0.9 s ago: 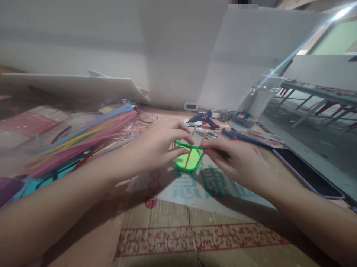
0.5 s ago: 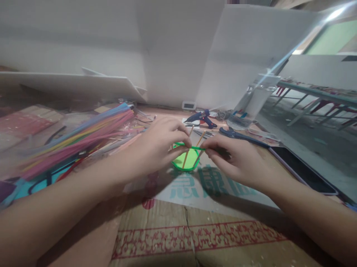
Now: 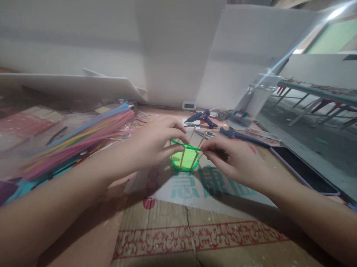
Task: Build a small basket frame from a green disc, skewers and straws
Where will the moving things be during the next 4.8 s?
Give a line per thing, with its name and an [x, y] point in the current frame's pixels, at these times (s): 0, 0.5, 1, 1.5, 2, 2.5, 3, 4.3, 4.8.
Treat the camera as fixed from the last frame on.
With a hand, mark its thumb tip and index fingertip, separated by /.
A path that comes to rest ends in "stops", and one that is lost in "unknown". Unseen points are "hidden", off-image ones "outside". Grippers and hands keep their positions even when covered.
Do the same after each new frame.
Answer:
green disc basket frame with skewers: [185, 157] [183, 156] [177, 153] [179, 156] [180, 156] [184, 158] [184, 157] [184, 164] [183, 163]
green flexible straw: [191, 147] [208, 130] [203, 142] [205, 138] [203, 142] [205, 146] [203, 144] [187, 152] [185, 152]
left hand: [184, 148]/[188, 146] [171, 139]/[177, 133] [182, 149]/[182, 147] [175, 145]/[178, 149] [179, 152]/[180, 150] [174, 147]/[179, 150] [174, 146]/[179, 150] [185, 159]/[186, 153] [182, 154]/[184, 152]
right hand: [207, 152]/[202, 153] [221, 136]/[207, 129] [204, 147]/[199, 143] [208, 141]/[202, 139] [204, 144]/[199, 142] [202, 150]/[199, 150] [201, 147]/[199, 149] [204, 158]/[194, 157] [203, 159]/[194, 158]

